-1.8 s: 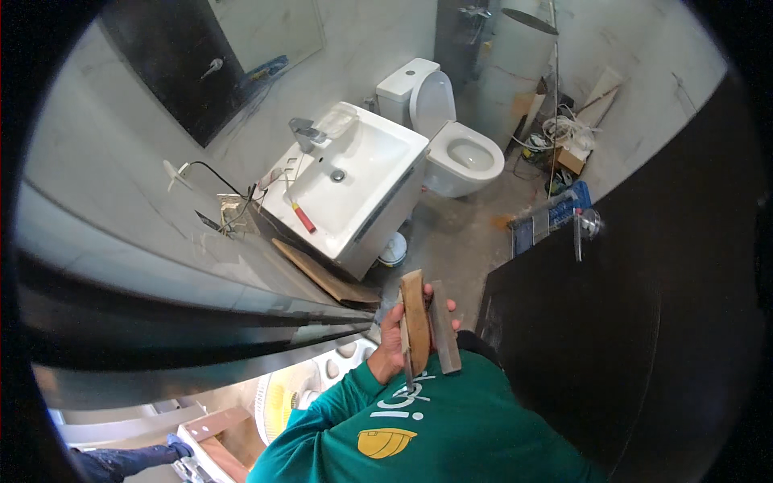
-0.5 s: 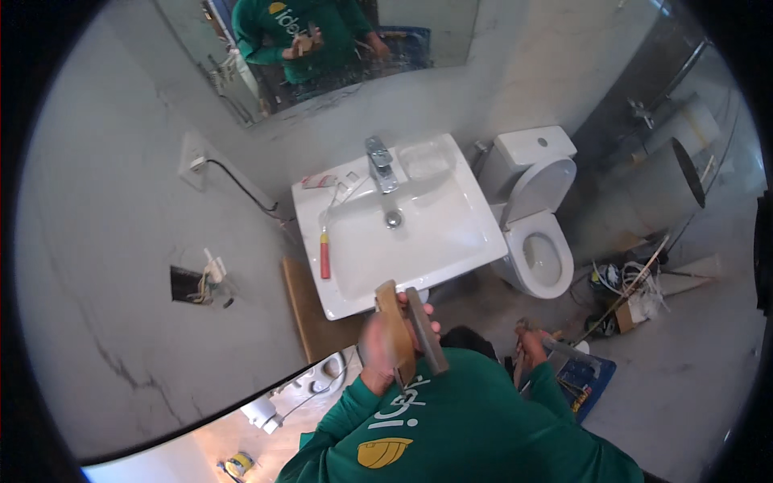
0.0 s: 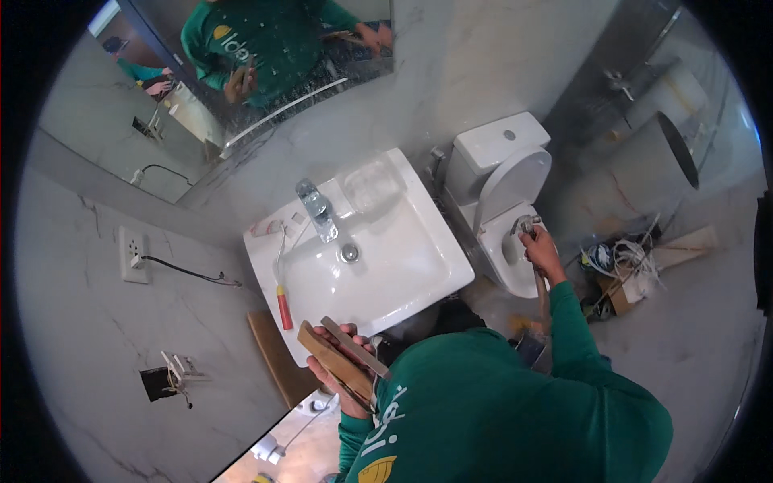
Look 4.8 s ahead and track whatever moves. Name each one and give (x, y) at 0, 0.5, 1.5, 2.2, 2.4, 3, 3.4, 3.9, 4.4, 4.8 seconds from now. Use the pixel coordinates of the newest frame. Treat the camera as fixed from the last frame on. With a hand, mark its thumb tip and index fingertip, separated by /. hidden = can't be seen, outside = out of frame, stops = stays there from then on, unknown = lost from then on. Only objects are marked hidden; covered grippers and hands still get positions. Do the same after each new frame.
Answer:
wooden hand plane: (337, 362) (403, 353) (402, 330) (414, 322) (423, 336) (470, 342) (433, 375) (406, 400) (407, 393) (394, 364)
gray sharpening stone: (355, 348) (417, 328) (417, 311) (438, 305) (446, 322) (489, 326) (443, 351) (386, 257) (371, 250) (376, 253)
claw hammer with wooden handle: (539, 268) (529, 153) (502, 135) stops
pale wood block with metal blade: hidden hidden hidden (432, 326) (421, 355) (500, 412) (456, 421) (414, 435) (429, 437) (431, 382)
left hand: (307, 361)/(320, 329) (371, 361)/(372, 323) (371, 335)/(373, 298) (388, 318)/(412, 289) (404, 330)/(424, 304) (457, 350)/(456, 314) (425, 388)/(420, 351) (388, 415)/(386, 382) (397, 396)/(394, 377) (394, 363)/(405, 352)
right hand: (522, 236)/(527, 236) (505, 156)/(501, 147) (490, 145)/(482, 137) (451, 325)/(447, 291) (459, 342)/(450, 303) (508, 321)/(480, 300) (474, 350)/(448, 318) (400, 266)/(401, 245) (380, 259)/(382, 237) (436, 374)/(424, 347)

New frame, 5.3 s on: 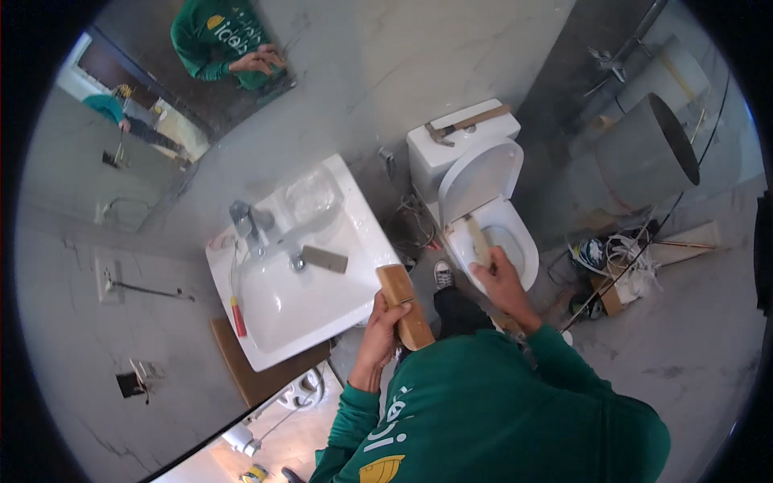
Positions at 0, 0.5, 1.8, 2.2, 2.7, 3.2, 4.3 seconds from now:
wooden hand plane: (405, 308) (450, 157) (416, 254) (418, 260) (375, 325) (325, 419) (326, 435)
claw hammer with wooden handle: (465, 123) (465, 123) (465, 123) (466, 124) (470, 113) (423, 356) (402, 406)
pale wood block with metal blade: (479, 243) (529, 186) (492, 131) stops
left hand: (405, 303)/(403, 284) (457, 151)/(453, 146) (411, 245)/(417, 244) (397, 253)/(420, 243) (349, 338)/(370, 300) (307, 424)/(299, 402) (303, 460)/(299, 429)
right hand: (472, 266)/(480, 260) (523, 198)/(530, 195) (505, 134)/(495, 118) (461, 133)/(456, 127) (467, 120)/(462, 112) (423, 371)/(416, 360) (413, 400)/(401, 389)

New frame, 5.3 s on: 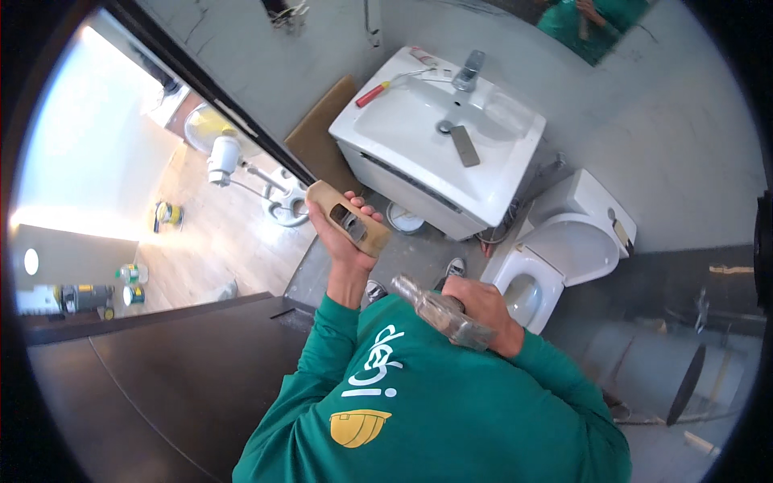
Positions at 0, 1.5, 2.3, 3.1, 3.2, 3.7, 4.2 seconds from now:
wooden hand plane: (348, 219) (350, 208) (460, 237) (546, 198) (548, 199) (556, 191) (576, 202)
claw hammer with wooden handle: (449, 316) (438, 270) (626, 246) (614, 211) stops
small steel plane blade: (354, 226) (361, 218) (442, 261) (535, 226) (539, 225) (554, 210) (594, 228)
left hand: (307, 202)/(348, 197) (307, 189)/(352, 187) (457, 230)/(458, 243) (542, 197)/(538, 208) (542, 192)/(542, 207) (557, 193)/(553, 193) (580, 203)/(578, 200)
right hand: (433, 300)/(437, 280) (434, 280)/(444, 258) (616, 232)/(620, 230) (604, 209)/(605, 202) (604, 209)/(605, 202) (572, 208)/(576, 210) (594, 235)/(596, 238)

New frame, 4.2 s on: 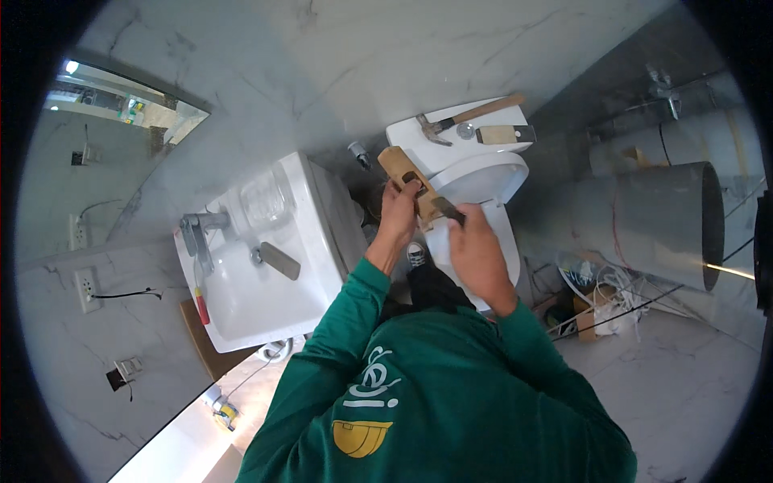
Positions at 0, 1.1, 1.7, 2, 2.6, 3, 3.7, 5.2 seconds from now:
wooden hand plane: (412, 186) (412, 146) stops
gray sharpening stone: (279, 260) (279, 260) (279, 260) (279, 260) (279, 260) (279, 260) (279, 260) (262, 267)
small steel plane blade: (449, 210) (498, 234) (407, 241) (317, 257) (288, 268) (298, 253) (304, 254) (283, 251)
left hand: (417, 181)/(415, 172) (406, 140)/(396, 138) (337, 274)/(342, 259) outside (186, 319)/(174, 305) (210, 247)/(199, 230) (209, 242)/(200, 230) (282, 266)/(268, 265)
right hand: (453, 224)/(463, 213) (500, 248)/(491, 238) (421, 238)/(395, 245) (322, 264)/(313, 262) (284, 261)/(282, 268) (291, 243)/(292, 254) (304, 243)/(296, 261) (280, 260)/(291, 249)

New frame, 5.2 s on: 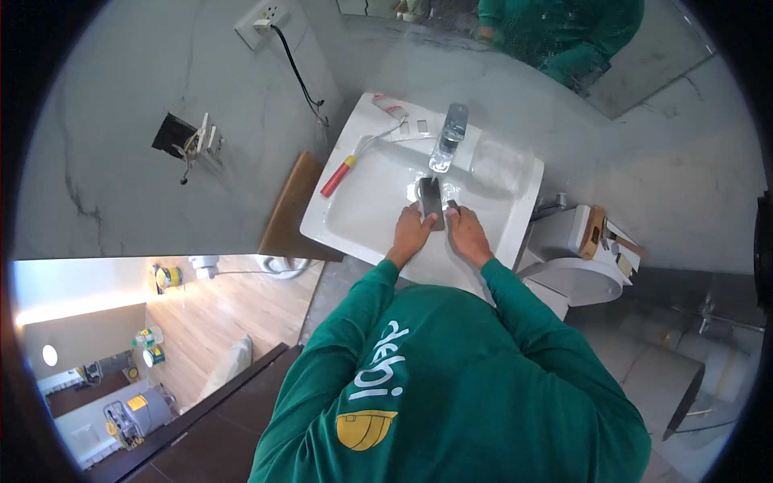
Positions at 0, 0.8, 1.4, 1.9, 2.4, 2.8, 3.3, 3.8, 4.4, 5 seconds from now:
gray sharpening stone: (430, 203) (432, 202) (431, 195) (427, 198) (409, 193) (414, 193) (417, 192) (412, 187) (400, 184) (403, 214)
small steel plane blade: (454, 208) (443, 204) (442, 182) (437, 185) (428, 197) (426, 203) (457, 207) (459, 218) stops
left hand: (436, 217)/(415, 203) (434, 218)/(419, 206) (436, 213)/(426, 210) (442, 220)/(427, 210) (420, 218)/(402, 205) (420, 216)/(407, 205) (424, 181)/(398, 178) (420, 184)/(397, 171) (386, 178)/(381, 166) (377, 209)/(380, 218)
right hand: (448, 212)/(457, 212) (444, 210)/(445, 201) (436, 195)/(442, 191) (437, 191)/(439, 183) (429, 204)/(431, 196) (425, 209)/(425, 198) (453, 212)/(458, 205) (458, 221)/(461, 214) stops

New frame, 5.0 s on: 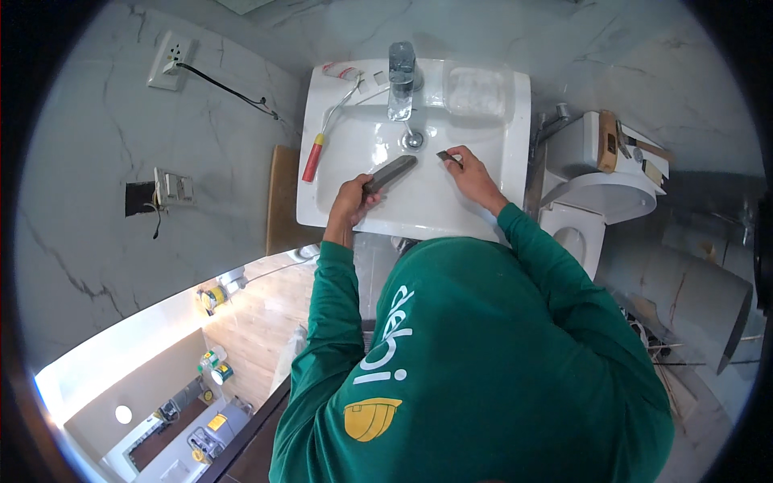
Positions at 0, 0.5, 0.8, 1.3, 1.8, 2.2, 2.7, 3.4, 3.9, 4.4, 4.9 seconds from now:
gray sharpening stone: (389, 174) (386, 169) (387, 170) (404, 169) (401, 163) (406, 165) (410, 160) (419, 149) (421, 147) (427, 153) (425, 154)
small steel plane blade: (449, 158) (451, 156) (450, 153) (451, 148) (435, 148) (431, 151) (433, 146) (452, 153) (453, 155) (467, 158) (487, 158)
left hand: (369, 176)/(375, 183) (362, 177)/(370, 182) (362, 176)/(370, 183) (375, 174)/(392, 182) (378, 171)/(392, 181) (375, 151)/(387, 171) (397, 152)/(397, 164) (404, 138)/(397, 130) (403, 147)/(399, 130) (408, 156)/(402, 138) (409, 160)/(401, 139)
right hand: (449, 162)/(451, 153) (450, 160)/(453, 151) (450, 157)/(453, 149) (450, 152)/(453, 146) (434, 151)/(437, 148) (430, 152)/(432, 151) (433, 146)/(437, 144) (450, 156)/(455, 150) (451, 158)/(454, 150) (465, 163)/(469, 152) (484, 163)/(487, 148)

